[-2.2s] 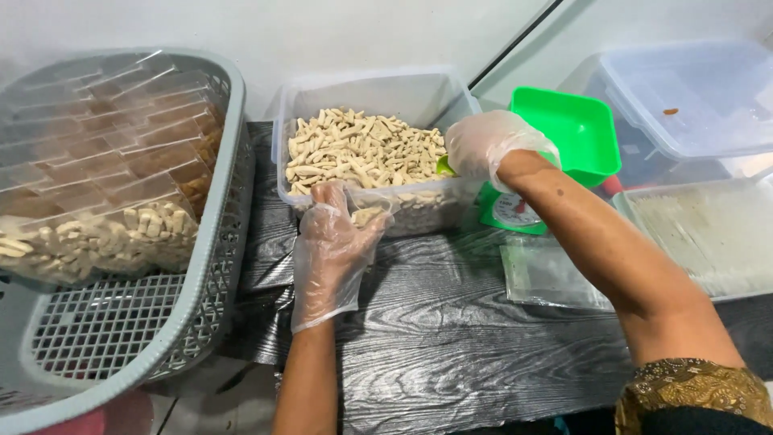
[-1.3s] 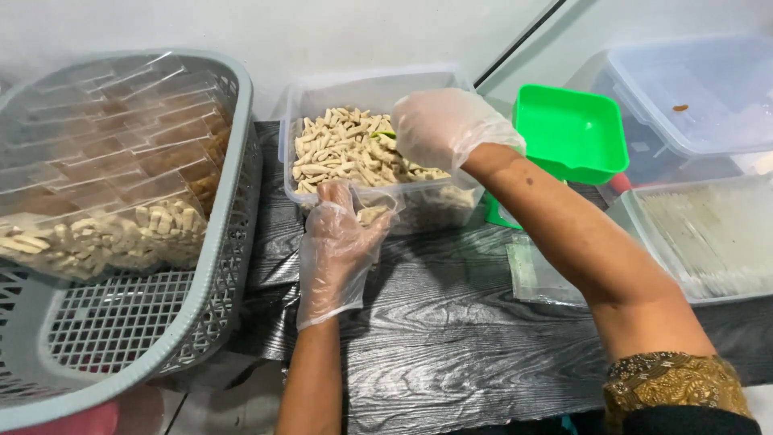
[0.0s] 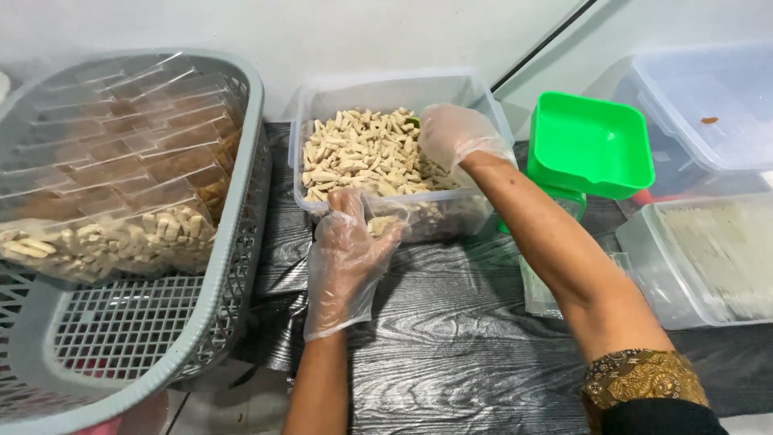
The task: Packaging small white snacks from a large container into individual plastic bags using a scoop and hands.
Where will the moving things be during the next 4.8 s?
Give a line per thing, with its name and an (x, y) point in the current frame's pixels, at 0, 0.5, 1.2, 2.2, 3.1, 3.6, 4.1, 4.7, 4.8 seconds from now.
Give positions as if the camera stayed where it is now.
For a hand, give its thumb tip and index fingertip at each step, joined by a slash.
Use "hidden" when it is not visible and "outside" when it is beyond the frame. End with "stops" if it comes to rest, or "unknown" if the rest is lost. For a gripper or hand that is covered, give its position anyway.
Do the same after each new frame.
lime green plastic scoop: (414, 121) (355, 99) (443, 131) (421, 140) (431, 151) (468, 152) (472, 148) (475, 158) (470, 164)
right hand: (431, 135)/(433, 141) (383, 125)/(380, 135) (460, 131)/(460, 138) (444, 153)/(456, 163) (437, 153)/(438, 147) (495, 144)/(498, 150) (517, 140)/(515, 144) (544, 151)/(549, 161) (540, 161)/(541, 167)

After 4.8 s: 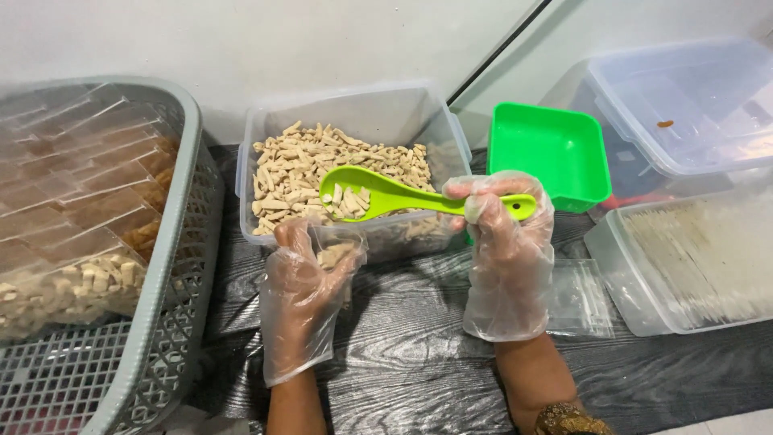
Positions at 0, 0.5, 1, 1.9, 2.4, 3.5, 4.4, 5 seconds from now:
lime green plastic scoop: (408, 197) (384, 220) (435, 172) (414, 185) (408, 186) (404, 198) (423, 180) (407, 186)
right hand: (479, 193)/(483, 197) (420, 258)/(431, 251) (449, 188)/(451, 185) (444, 166)/(443, 170) (437, 172)/(435, 174) (489, 196)/(483, 201) (429, 186)/(424, 188) (447, 172)/(438, 178)

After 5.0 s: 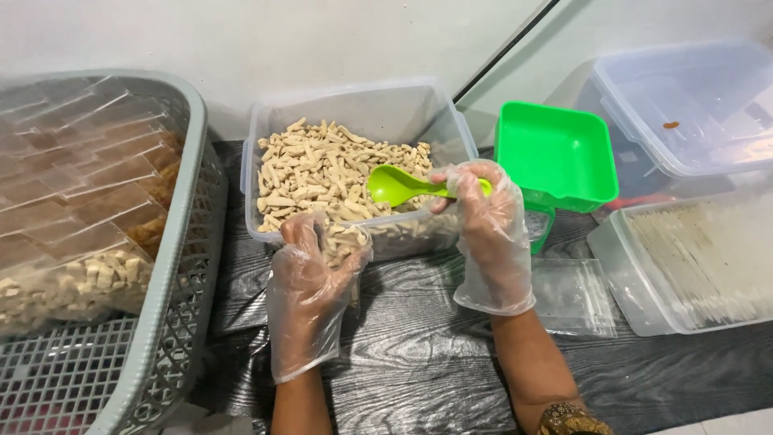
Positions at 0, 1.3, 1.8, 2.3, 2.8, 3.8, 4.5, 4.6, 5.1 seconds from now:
lime green plastic scoop: (418, 186) (404, 182) (406, 177) (407, 195) (394, 206) (415, 193) stops
small clear plastic bag of snacks: (345, 250) (346, 250) (347, 251) (347, 248) (345, 245) (361, 251) (399, 299) (403, 300) (407, 305)
left hand: (374, 255)/(318, 225) (373, 253)/(320, 226) (373, 255)/(320, 225) (372, 252)/(321, 223) (368, 246)/(327, 224) (400, 256)/(341, 223) (412, 336)/(401, 276) (421, 337)/(407, 277) (414, 345)/(401, 288)
right hand: (458, 172)/(448, 178) (455, 169)/(454, 174) (473, 165)/(469, 166) (504, 207)/(488, 210) (493, 266)/(470, 248) (380, 260)/(371, 231) (417, 272)/(423, 269) (407, 290)/(409, 262) (418, 275)/(425, 284)

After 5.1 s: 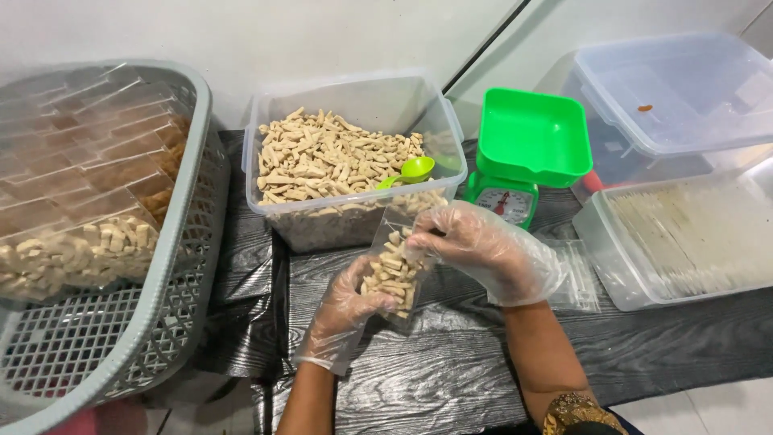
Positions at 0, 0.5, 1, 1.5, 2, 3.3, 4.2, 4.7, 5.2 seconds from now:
small clear plastic bag of snacks: (396, 271) (392, 264) (383, 260) (410, 267) (411, 228) (539, 149) (546, 146) (504, 146) (356, 250)
left hand: (403, 309)/(392, 260) (405, 293)/(383, 251) (410, 296)/(364, 233) (414, 303)/(406, 271) (404, 285)/(398, 273) (401, 286)/(401, 271) (396, 284)/(403, 275) (400, 282)/(384, 247) (401, 283)/(332, 238)
right hand: (404, 238)/(412, 248) (404, 247)/(407, 241) (385, 251)/(395, 249) (414, 232)/(415, 241) (463, 204)/(462, 211) (560, 165)/(555, 168) (566, 149)/(571, 150) (568, 133)/(576, 129) (372, 259)/(368, 256)

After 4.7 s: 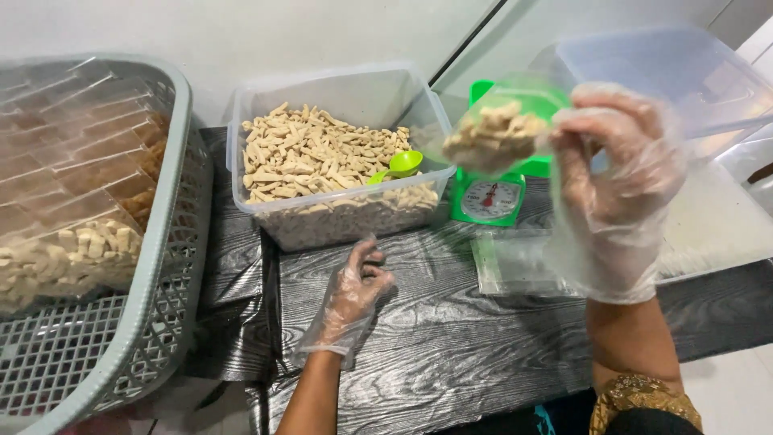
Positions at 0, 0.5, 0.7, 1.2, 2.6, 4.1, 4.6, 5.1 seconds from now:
lime green plastic scoop: (396, 168) (396, 168) (396, 168) (396, 168) (391, 129) (402, 166) (391, 199) (389, 146)
small clear plastic bag of snacks: (493, 135) (346, 246) stops
left hand: (391, 276)/(374, 242) (392, 278)/(320, 235) (377, 267)/(323, 236) (373, 258)/(321, 231) (370, 263)/(324, 232) (364, 255)/(312, 226) (363, 254)/(313, 229) (373, 257)/(317, 234)
right hand: (555, 121)/(562, 117) (364, 253)/(360, 251) (355, 262)/(348, 255) (400, 171)/(367, 173) (378, 100)/(379, 109) (465, 130)/(455, 142) (427, 201)/(423, 204) (399, 171)/(393, 164)

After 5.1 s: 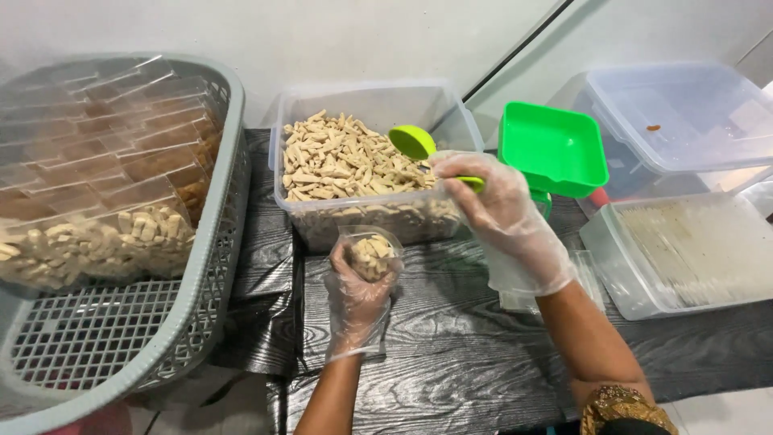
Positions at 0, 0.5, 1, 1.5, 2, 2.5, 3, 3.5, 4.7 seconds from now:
lime green plastic scoop: (431, 157) (418, 174) stops
small clear plastic bag of snacks: (372, 255) (375, 255) (404, 261) (427, 286) (427, 289) (404, 270) (480, 220) (570, 129) (558, 158)
left hand: (401, 264)/(349, 238) (408, 264)/(355, 241) (431, 300)/(403, 250) (435, 331)/(437, 285) (429, 333)/(437, 285) (428, 307)/(423, 265) (424, 307)/(419, 271) (421, 296)/(419, 270) (418, 295)/(416, 269)
right hand: (443, 181)/(437, 175) (396, 240)/(400, 225) (428, 245)/(430, 256) (451, 253)/(437, 251) (446, 246)/(433, 236) (416, 240)/(404, 221) (528, 198)/(525, 203) (618, 132)/(615, 136) (589, 255)/(582, 250)

